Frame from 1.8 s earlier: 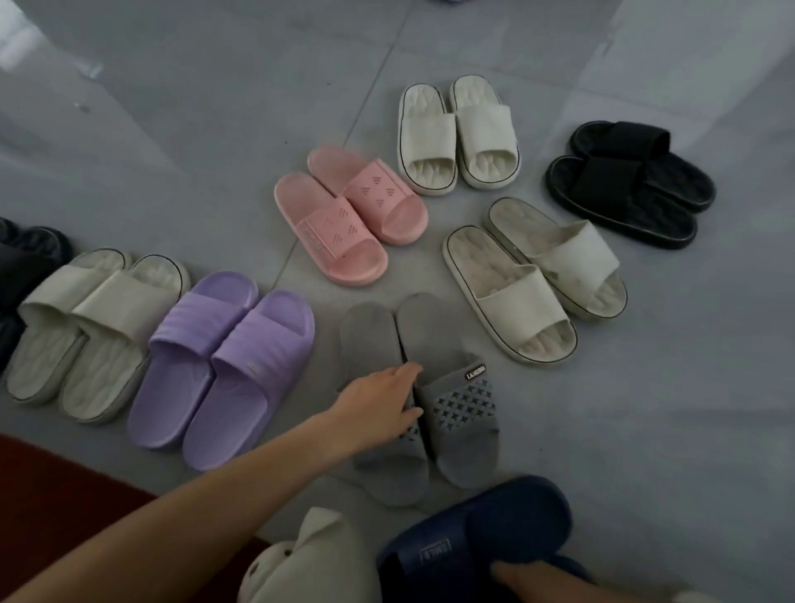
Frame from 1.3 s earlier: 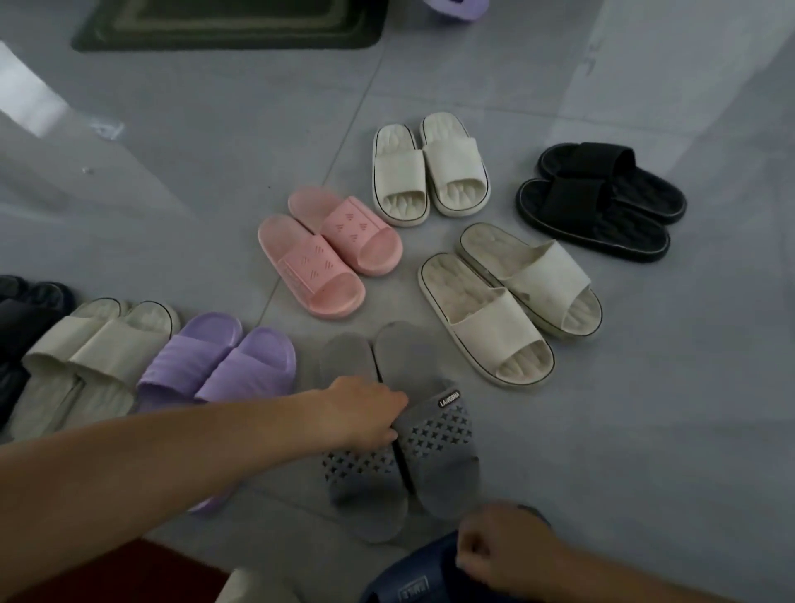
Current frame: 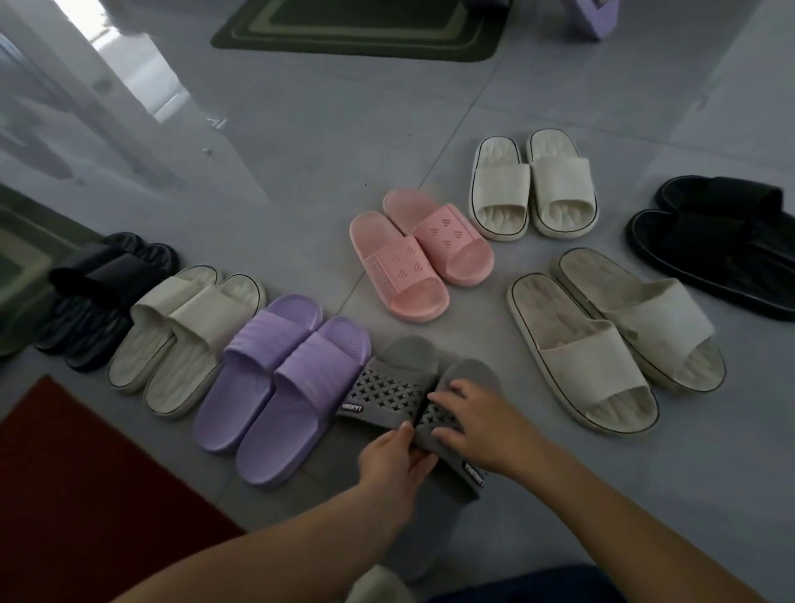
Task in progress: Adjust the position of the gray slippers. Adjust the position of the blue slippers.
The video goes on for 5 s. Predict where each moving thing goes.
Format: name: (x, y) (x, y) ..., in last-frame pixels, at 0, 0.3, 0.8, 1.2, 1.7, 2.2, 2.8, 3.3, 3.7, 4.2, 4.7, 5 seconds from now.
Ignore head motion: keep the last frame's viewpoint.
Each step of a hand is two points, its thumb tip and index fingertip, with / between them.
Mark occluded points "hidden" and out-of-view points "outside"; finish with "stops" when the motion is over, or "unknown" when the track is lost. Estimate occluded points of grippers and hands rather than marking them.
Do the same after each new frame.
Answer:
navy blue slipper: (522, 589) (522, 589) (522, 589) outside outside outside outside outside outside outside outside (627, 600)
navy blue slipper: outside outside outside outside outside outside outside (651, 550) (695, 579) (661, 549) (574, 562) (533, 531)
left hand: (412, 425)/(423, 423) (408, 432)/(414, 445) (460, 426)/(451, 441) outside outside outside outside outside (657, 541)/(665, 537) (706, 602)/(676, 594) (607, 551)/(622, 576) (551, 517)/(553, 543)
right hand: (431, 427)/(427, 386) (421, 436)/(431, 386) (496, 454)/(492, 416) outside outside outside outside (664, 592)/(660, 583) (665, 578)/(654, 534) outside outside/(634, 515) (600, 582)/(607, 472)

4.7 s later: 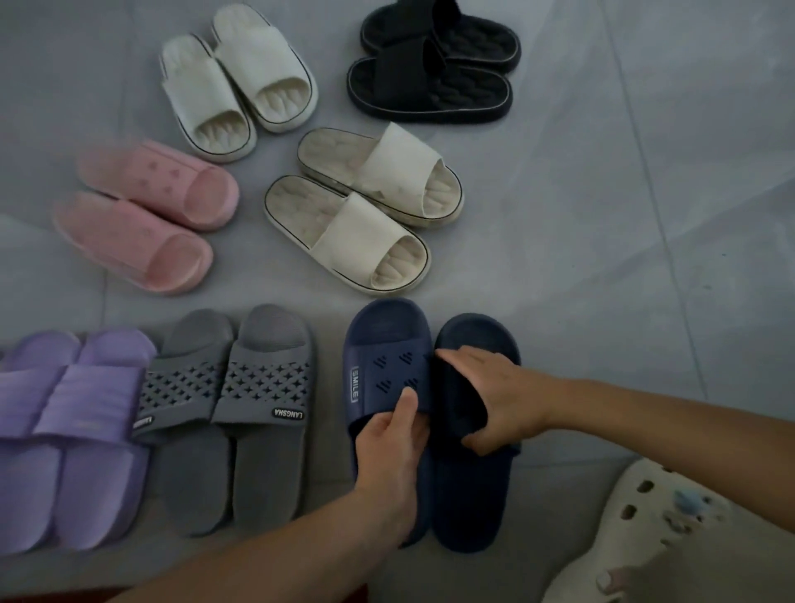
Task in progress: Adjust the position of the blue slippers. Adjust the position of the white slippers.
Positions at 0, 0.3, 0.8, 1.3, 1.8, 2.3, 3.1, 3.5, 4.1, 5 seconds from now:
navy blue slipper: (475, 429) (438, 416) (439, 421) (438, 424) (439, 423) (440, 419) (481, 400) stops
navy blue slipper: (388, 416) (358, 412) (359, 416) (359, 420) (363, 420) (365, 425) (360, 396) stops
worn off-white slipper: (348, 235) (348, 235) (348, 235) (348, 235) (348, 235) (348, 235) (348, 235) (348, 236) (479, 244) (541, 179)
worn off-white slipper: (381, 175) (381, 175) (381, 175) (381, 175) (381, 175) (381, 175) (381, 175) (373, 173) (575, 217) (572, 251)
left hand: (413, 391)/(433, 401) (374, 391)/(381, 410) (375, 397)/(383, 424) (398, 417)/(388, 387) (403, 424)/(384, 339) (407, 428)/(387, 346) (362, 215)/(353, 188) (363, 215)/(355, 216) (499, 200)/(505, 206) (529, 196)/(506, 173)
right hand: (460, 442)/(433, 348) (421, 415)/(407, 327) (423, 423)/(401, 337) (434, 441)/(424, 336) (433, 431)/(424, 349) (437, 427)/(425, 348) (378, 232)/(378, 186) (397, 173)/(370, 151) (547, 196)/(550, 193) (590, 202)/(575, 181)

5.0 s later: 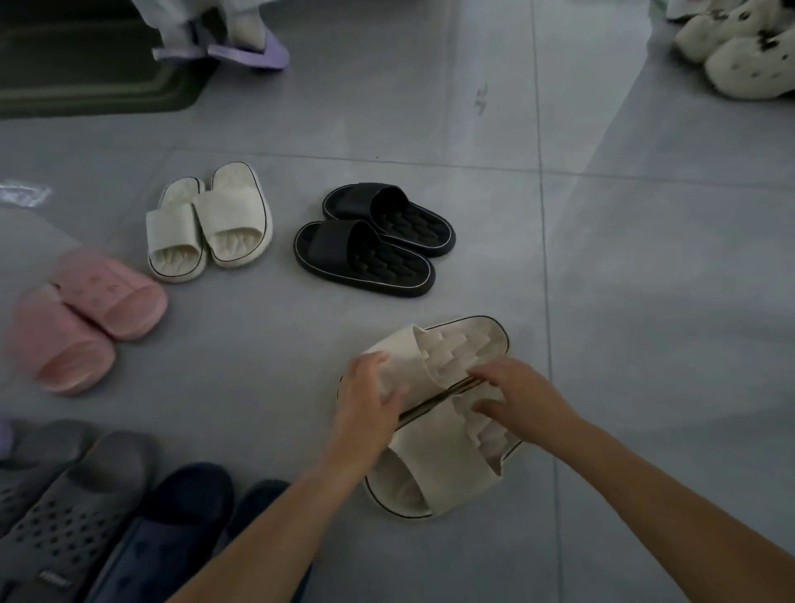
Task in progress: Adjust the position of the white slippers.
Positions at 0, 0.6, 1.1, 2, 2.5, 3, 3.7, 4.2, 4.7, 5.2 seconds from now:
navy blue slipper: (258, 522) (258, 522) (258, 522) (258, 522) (258, 522) (258, 522) (258, 522) outside outside outside
worn off-white slipper: (425, 367) (475, 424) (470, 433) outside outside outside outside outside outside outside
worn off-white slipper: (447, 450) (399, 453) (385, 440) outside outside outside outside outside stops
left hand: (402, 384)/(388, 354) (416, 376)/(412, 350) (402, 452)/(394, 450) (329, 598)/(330, 538) outside/(345, 537) outside/(345, 544) outside/(358, 552) outside/(283, 505) (190, 502)/(185, 437) (192, 474)/(197, 422)
right hand: (472, 402)/(468, 373) (435, 426)/(445, 443) (490, 432)/(522, 402) outside/(523, 589) outside outside outside/(429, 569) outside/(428, 553) (459, 551)/(453, 515) (363, 491)/(357, 434)

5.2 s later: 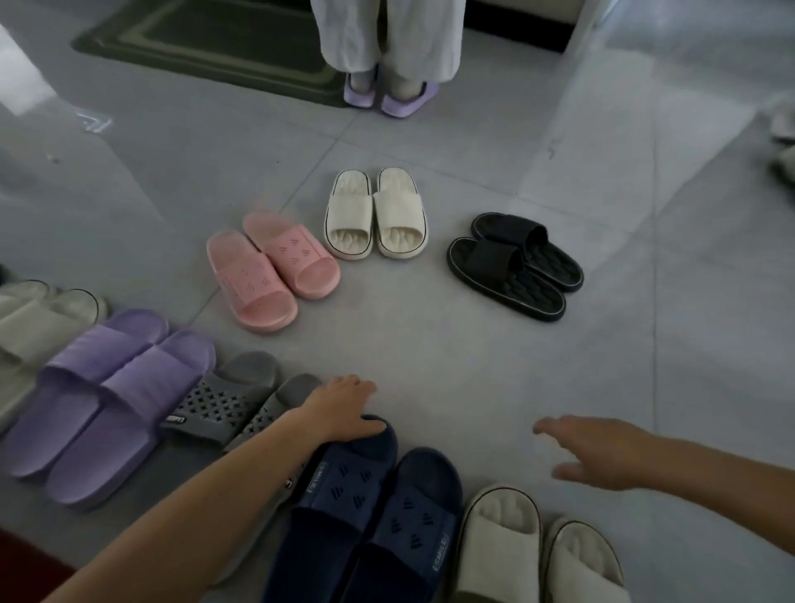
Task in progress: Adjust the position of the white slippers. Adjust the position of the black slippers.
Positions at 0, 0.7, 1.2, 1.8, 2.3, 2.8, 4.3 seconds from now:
black slipper with white trim: (506, 279) (506, 279) (506, 279) (506, 279) (506, 279) (510, 290) (653, 495)
black slipper with white trim: (528, 250) (528, 250) (528, 250) (528, 250) (528, 250) (525, 260) (646, 430)
left hand: (384, 424)/(373, 384) (338, 292)/(306, 262) (351, 400)/(308, 412) (492, 446)/(440, 470) (499, 265)/(464, 258) (498, 278)/(463, 257) (662, 420)/(639, 459)
right hand: (544, 466)/(527, 423) (383, 290)/(363, 254) (328, 347)/(289, 338) (484, 429)/(444, 432) (498, 246)/(468, 229) (517, 255)/(466, 247) (621, 449)/(646, 498)

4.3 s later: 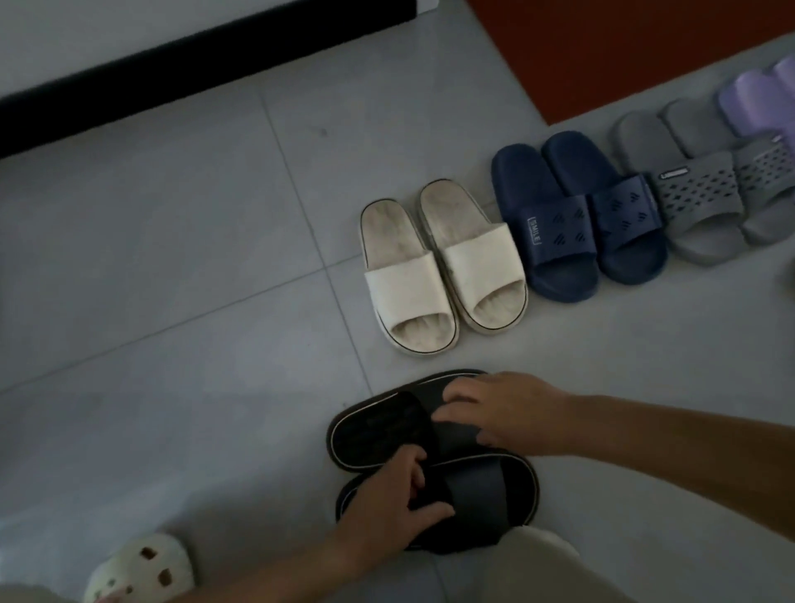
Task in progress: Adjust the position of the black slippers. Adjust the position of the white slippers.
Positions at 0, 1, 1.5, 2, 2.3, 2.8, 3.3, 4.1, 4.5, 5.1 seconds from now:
worn off-white slipper: (409, 276) (409, 276) (409, 276) (409, 276) (409, 276) (409, 276) (409, 276) (417, 288) stops
black slipper with white trim: (416, 419) (330, 342) (323, 310) (322, 300) (322, 299) (326, 309) (325, 311) (332, 295) (332, 295) (329, 312)
black slipper with white trim: (437, 501) (267, 378) (245, 330) (237, 324) (238, 324) (244, 331) (237, 332) (252, 288) (252, 288) (252, 318)
left hand: (456, 510)/(432, 455) (282, 379)/(280, 372) (287, 324)/(288, 317) (278, 321)/(261, 322) (281, 320)/(265, 319) (298, 319)/(292, 311) (295, 323)/(286, 316) (430, 264)/(440, 249) (428, 272)/(440, 251) (325, 300)/(327, 268)
right hand: (472, 435)/(426, 405) (329, 360)/(333, 343) (316, 312)/(324, 301) (318, 304)/(327, 294) (314, 302)/(320, 293) (318, 308)/(323, 299) (312, 316)/(316, 298) (443, 269)/(451, 258) (456, 272)/(451, 256) (387, 294)/(380, 260)

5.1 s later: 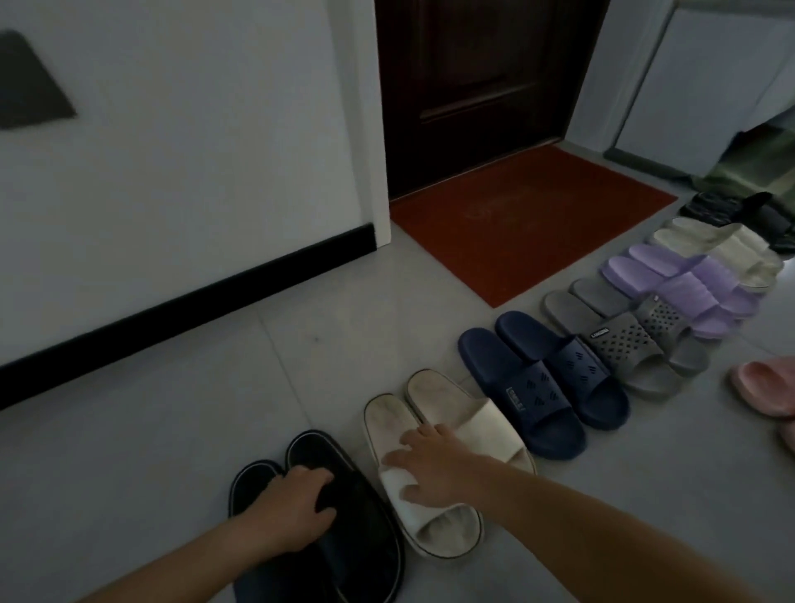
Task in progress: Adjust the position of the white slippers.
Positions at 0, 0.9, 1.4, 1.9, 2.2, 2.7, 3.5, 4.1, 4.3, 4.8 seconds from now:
black slipper with white trim: (345, 520) (345, 501) stops
black slipper with white trim: (273, 547) hidden hidden hidden hidden hidden (236, 560) stops
left hand: (340, 506)/(336, 469) (569, 470)/(562, 442) outside outside outside outside outside outside outside outside
right hand: (400, 486)/(386, 450) (637, 514)/(638, 462) outside outside outside outside outside/(414, 590) outside outside outside

